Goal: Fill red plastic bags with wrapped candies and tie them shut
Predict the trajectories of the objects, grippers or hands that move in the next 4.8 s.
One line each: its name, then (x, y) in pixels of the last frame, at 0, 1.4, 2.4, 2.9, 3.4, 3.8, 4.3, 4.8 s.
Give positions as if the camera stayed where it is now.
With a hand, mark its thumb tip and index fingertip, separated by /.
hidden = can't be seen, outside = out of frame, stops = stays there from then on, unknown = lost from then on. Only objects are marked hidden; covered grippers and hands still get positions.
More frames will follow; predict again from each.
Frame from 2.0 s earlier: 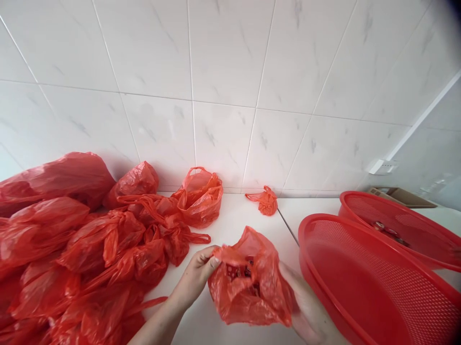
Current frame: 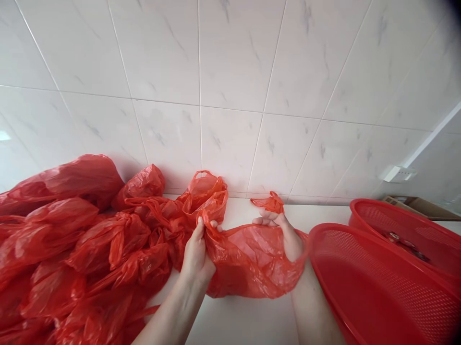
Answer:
red plastic bag with candies: (251, 261) (232, 278) (250, 275) (250, 281) (248, 283) (246, 291) (243, 280) (246, 280)
left hand: (207, 218)/(208, 226) (223, 227)/(219, 242) (248, 251)/(242, 242) (248, 249)/(254, 242) (256, 258)/(256, 232) (249, 251)/(255, 253) (241, 241)/(241, 248) (242, 247)/(240, 252)
right hand: (288, 213)/(265, 216) (228, 263)/(234, 225) (268, 220)/(248, 229) (263, 221)/(245, 233) (256, 225)/(253, 245) (254, 223)/(242, 239) (272, 222)/(241, 236) (251, 244)/(243, 242)

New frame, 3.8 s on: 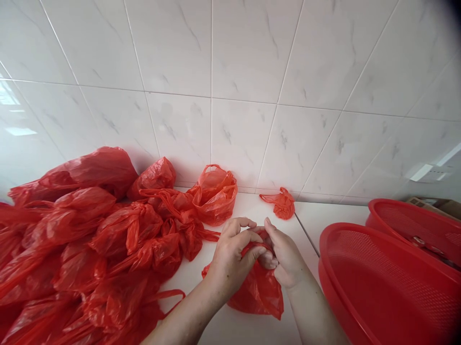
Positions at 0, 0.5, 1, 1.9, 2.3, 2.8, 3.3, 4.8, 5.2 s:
red plastic bag with candies: (256, 285) (254, 274) (256, 274) (251, 272) (261, 275) (224, 238) (132, 212) (127, 214) (127, 214)
crumpled red plastic bag: (283, 204) (283, 204) (283, 204) (283, 204) (283, 204) (283, 204) (283, 204) (244, 252) (245, 249)
left hand: (260, 245)/(266, 248) (251, 235)/(251, 242) (252, 241)/(251, 246) (254, 344)/outside (267, 296)/(267, 244) (203, 234)/(224, 218) (144, 210)/(134, 200) (231, 266)/(240, 243) (234, 258)/(236, 235)
right hand: (265, 218)/(253, 234) (285, 218)/(252, 230) (261, 239)/(253, 236) (264, 235)/(257, 230) (263, 229)/(259, 232) (261, 230)/(260, 239) (263, 228)/(260, 230) (254, 253)/(259, 245) (260, 260)/(253, 244)

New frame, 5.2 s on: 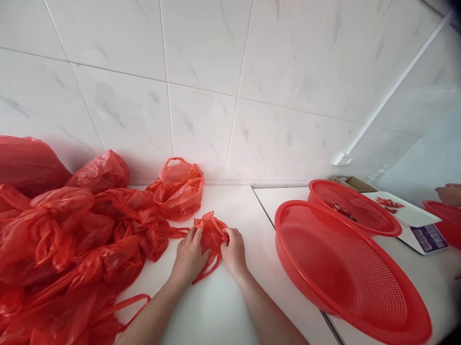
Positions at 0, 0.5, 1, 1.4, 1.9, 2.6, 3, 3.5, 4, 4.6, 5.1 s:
crumpled red plastic bag: (211, 238) (210, 238) (213, 235) (218, 236) (220, 245) (216, 241) (219, 242) (219, 245) (216, 243) (217, 262) (217, 251)
left hand: (203, 250)/(204, 228) (193, 246)/(198, 219) (189, 248)/(192, 219) (198, 252)/(213, 228) (203, 246)/(207, 246) (205, 260)/(210, 235) (207, 263)/(211, 240) (212, 270)/(213, 269) (201, 245)/(198, 238) (206, 252)/(198, 225) (191, 243)/(191, 229)
right hand: (228, 246)/(221, 233) (228, 240)/(225, 239) (236, 231)/(234, 232) (231, 231)/(231, 233) (238, 232)/(239, 228) (226, 236)/(226, 231) (232, 237)/(229, 227) (220, 239)/(223, 226) (227, 239)/(227, 227) (223, 247)/(217, 238) (231, 238)/(232, 224)

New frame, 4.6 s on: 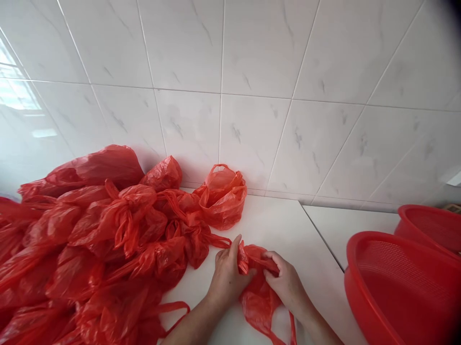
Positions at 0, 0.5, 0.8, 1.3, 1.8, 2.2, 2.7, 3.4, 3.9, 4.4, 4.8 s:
crumpled red plastic bag: (259, 287) (260, 273) (262, 272) (257, 264) (256, 258) (253, 266) (259, 272) (263, 265) (269, 271) (254, 270) (254, 277)
left hand: (248, 271)/(239, 237) (231, 256)/(232, 239) (235, 252)/(237, 244) (224, 240)/(223, 238) (261, 283)/(271, 288) (239, 271)/(242, 252) (248, 267)/(261, 264) (266, 304)/(262, 291) (255, 312)/(252, 314) (247, 295)/(250, 269) (246, 298)/(249, 271)
right hand: (267, 270)/(260, 256) (279, 262)/(279, 244) (261, 276)/(256, 262) (263, 280)/(257, 278) (261, 283)/(255, 284) (268, 268)/(261, 268) (269, 267)/(264, 248) (277, 260)/(272, 252) (291, 255)/(288, 256) (261, 307)/(251, 274) (271, 266)/(267, 262)

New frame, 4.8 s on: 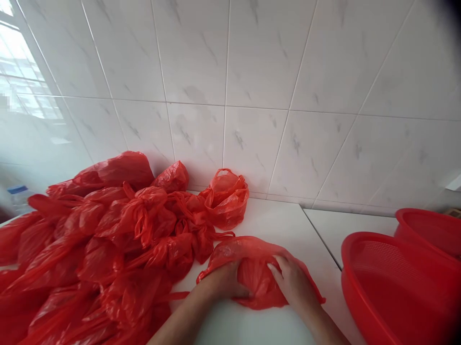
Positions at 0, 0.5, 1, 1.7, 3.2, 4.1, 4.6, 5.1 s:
crumpled red plastic bag: (256, 271) (256, 272) (255, 270) (262, 275) (263, 282) (262, 275) (261, 283) (262, 279)
left hand: (248, 289)/(251, 266) (253, 290)/(257, 262) (244, 266)/(257, 267) (249, 290)/(250, 255) (255, 309)/(262, 275) (235, 255)/(237, 253) (224, 240)/(223, 240) (288, 339)/(273, 308)
right hand: (271, 261)/(268, 259) (262, 282)/(259, 261) (266, 275)/(261, 272) (275, 262)/(275, 253) (273, 266)/(272, 248) (269, 265)/(270, 247) (267, 278)/(260, 257) (269, 268)/(264, 259)

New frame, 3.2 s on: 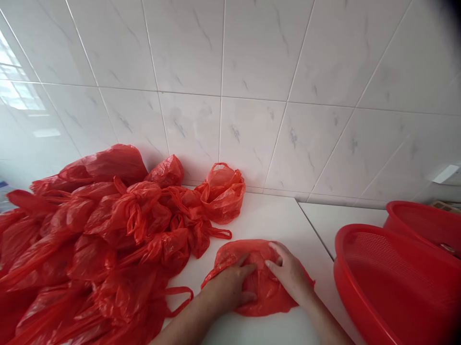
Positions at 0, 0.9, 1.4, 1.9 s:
left hand: (252, 302)/(258, 268) (232, 250)/(233, 248) (220, 236)/(220, 235) (283, 329)/(269, 300)
right hand: (269, 259)/(268, 242) (265, 259)/(267, 241) (264, 271)/(257, 251) (265, 262)/(260, 253)

